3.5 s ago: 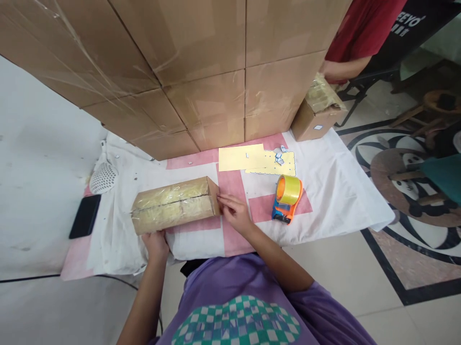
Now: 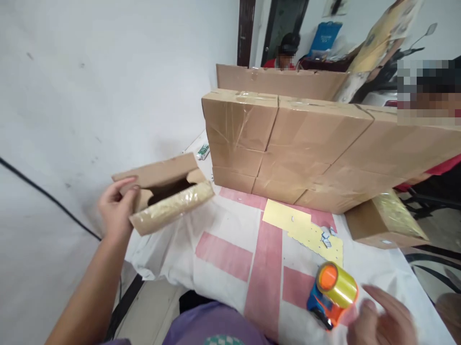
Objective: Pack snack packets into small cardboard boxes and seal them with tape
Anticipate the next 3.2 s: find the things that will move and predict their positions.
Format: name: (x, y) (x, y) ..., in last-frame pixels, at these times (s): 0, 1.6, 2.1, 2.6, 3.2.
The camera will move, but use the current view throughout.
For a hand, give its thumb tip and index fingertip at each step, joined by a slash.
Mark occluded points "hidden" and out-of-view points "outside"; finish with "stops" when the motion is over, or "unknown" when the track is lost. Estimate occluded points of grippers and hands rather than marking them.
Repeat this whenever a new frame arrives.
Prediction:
small cardboard box with loose flaps: (167, 195) hidden hidden (232, 255) (235, 266)
white and green snack packet: (203, 151) (203, 151) (199, 150) (194, 204) (231, 253)
left hand: (140, 188)/(135, 180) (200, 170)/(194, 165) (203, 153)/(195, 147) (207, 215)/(208, 189) (229, 271)/(244, 252)

